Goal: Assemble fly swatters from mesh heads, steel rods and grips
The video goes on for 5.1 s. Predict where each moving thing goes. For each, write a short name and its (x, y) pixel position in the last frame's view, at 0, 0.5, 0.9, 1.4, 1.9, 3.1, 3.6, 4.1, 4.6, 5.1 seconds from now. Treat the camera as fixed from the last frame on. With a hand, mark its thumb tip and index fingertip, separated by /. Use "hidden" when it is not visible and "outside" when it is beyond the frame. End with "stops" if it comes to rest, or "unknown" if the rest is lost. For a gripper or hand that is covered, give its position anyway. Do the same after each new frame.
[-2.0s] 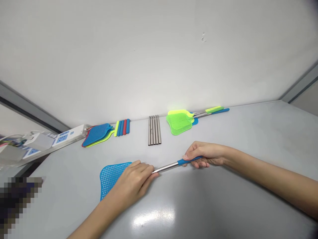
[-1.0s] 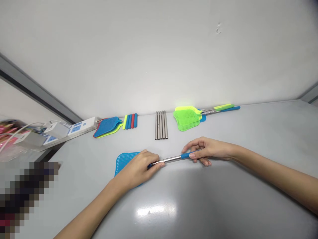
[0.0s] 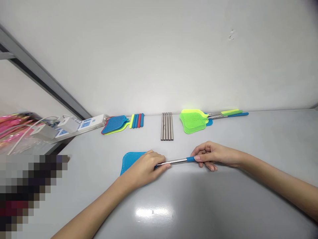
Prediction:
blue fly swatter with steel rod and blue grip: (166, 163) (166, 162) (169, 165) (169, 166) (168, 165) (167, 154) (158, 142) (159, 144) (158, 143) (162, 142)
left hand: (170, 165)/(160, 172) (170, 165)/(161, 171) (171, 168)/(164, 174) (173, 169)/(164, 176) (172, 168)/(165, 173) (161, 157)/(168, 153) (175, 185)/(195, 180) (165, 151)/(170, 155) (139, 137)/(146, 136) (132, 131)/(137, 127)
right hand: (196, 159)/(192, 161) (196, 159)/(196, 165) (195, 162)/(199, 170) (194, 162)/(199, 170) (194, 160)/(195, 170) (194, 153)/(190, 161) (196, 146)/(190, 154) (197, 148)/(192, 157) (196, 149)/(193, 158) (199, 146)/(195, 154)

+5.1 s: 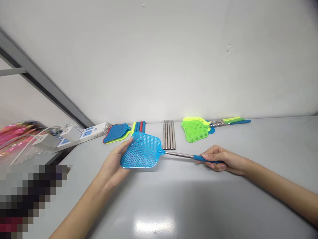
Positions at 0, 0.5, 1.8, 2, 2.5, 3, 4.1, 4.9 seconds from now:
blue fly swatter with steel rod and blue grip: (165, 153) (170, 162) (172, 161) stops
left hand: (134, 141)/(140, 137) (150, 152)/(158, 153) (136, 145)/(166, 147) (137, 146)/(166, 146) (140, 149)/(166, 146) (144, 159)/(165, 149) (153, 154)/(158, 149) (150, 148)/(148, 148)
right hand: (203, 157)/(199, 165) (208, 159)/(207, 168) (210, 157)/(209, 165) (210, 157)/(209, 165) (209, 156)/(218, 166) (209, 156)/(207, 164) (209, 157)/(210, 165) (210, 157)/(211, 165)

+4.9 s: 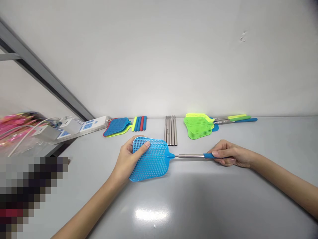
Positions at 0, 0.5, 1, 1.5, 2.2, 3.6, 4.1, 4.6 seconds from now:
blue fly swatter with steel rod and blue grip: (173, 156) (174, 157) (175, 157) (175, 159) (175, 159) (177, 162) stops
left hand: (150, 143)/(148, 143) (149, 146)/(154, 146) (149, 148)/(157, 147) (146, 145)/(166, 147) (152, 148)/(171, 157) (161, 155)/(162, 156) (163, 156)/(163, 158) (160, 153)/(162, 155)
right hand: (213, 155)/(214, 163) (213, 156)/(219, 165) (214, 156)/(218, 165) (214, 156)/(219, 165) (214, 156)/(224, 166) (212, 158)/(224, 168) (212, 159)/(223, 169) (210, 161)/(222, 170)

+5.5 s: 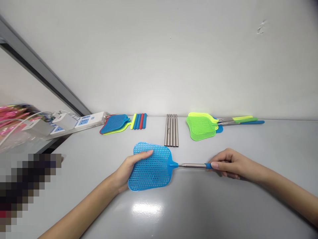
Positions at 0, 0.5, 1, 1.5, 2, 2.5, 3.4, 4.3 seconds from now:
blue fly swatter with steel rod and blue grip: (177, 165) (178, 165) (179, 164) (179, 163) (179, 164) (179, 164) (180, 154) (177, 150)
left hand: (154, 151)/(162, 156) (156, 151)/(167, 162) (156, 150)/(165, 165) (156, 151)/(165, 166) (156, 152)/(165, 157) (156, 153)/(165, 158) (147, 147)/(169, 169) (188, 204)/(199, 202)
right hand: (211, 167)/(224, 176) (212, 163)/(225, 176) (213, 163)/(213, 174) (214, 163)/(212, 173) (213, 164)/(223, 175) (212, 163)/(226, 176) (213, 160)/(219, 171) (212, 157)/(209, 165)

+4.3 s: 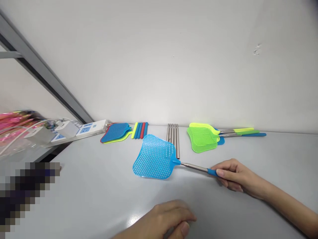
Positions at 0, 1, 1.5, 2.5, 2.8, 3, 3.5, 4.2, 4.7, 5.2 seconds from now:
blue fly swatter with steel rod and blue grip: (179, 163) (219, 146) (221, 137) (223, 139) stops
blue mesh swatter head: (116, 132) (116, 132) (116, 132) (116, 132) (116, 132) (116, 132) (117, 132) (134, 136) (159, 190) (173, 217)
left hand: (190, 228)/(203, 226) (177, 211)/(188, 198) (177, 208)/(188, 199) (176, 204)/(187, 198) (157, 169)/(163, 162) (136, 147)/(138, 140) (129, 145)/(128, 144) (136, 150)/(138, 140) (152, 167)/(157, 164) (170, 176)/(174, 175)
right hand: (216, 172)/(212, 181) (261, 139)/(254, 146) (266, 131)/(260, 127) (266, 129)/(261, 120) (253, 130)/(240, 126) (234, 145)/(221, 148) (219, 162)/(209, 166) (217, 163)/(207, 166) (215, 165)/(202, 162) (190, 169)/(180, 157)

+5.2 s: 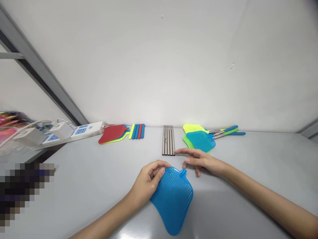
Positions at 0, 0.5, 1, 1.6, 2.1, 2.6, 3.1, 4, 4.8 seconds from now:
blue mesh swatter head: (172, 198) (173, 206) (172, 202) (169, 194) (158, 185) (154, 176) (156, 174) (157, 172) (157, 177)
steel rod: (173, 140) (176, 142) (181, 156) (210, 190) (204, 170) (191, 152) (190, 160) (194, 166) (198, 172)
left hand: (168, 168)/(171, 168) (168, 171)/(173, 171) (167, 173)/(178, 175) (168, 175)/(179, 181) (160, 162)/(167, 163) (160, 158)/(164, 161) (161, 157)/(157, 168) (161, 158)/(157, 169) (166, 165)/(162, 173)
right hand: (185, 161)/(176, 153) (183, 158)/(175, 157) (193, 173)/(185, 175) (216, 182)/(207, 170) (218, 165)/(217, 169) (202, 156)/(199, 160) (205, 161)/(199, 161) (210, 158)/(206, 160) (211, 160)/(210, 170)

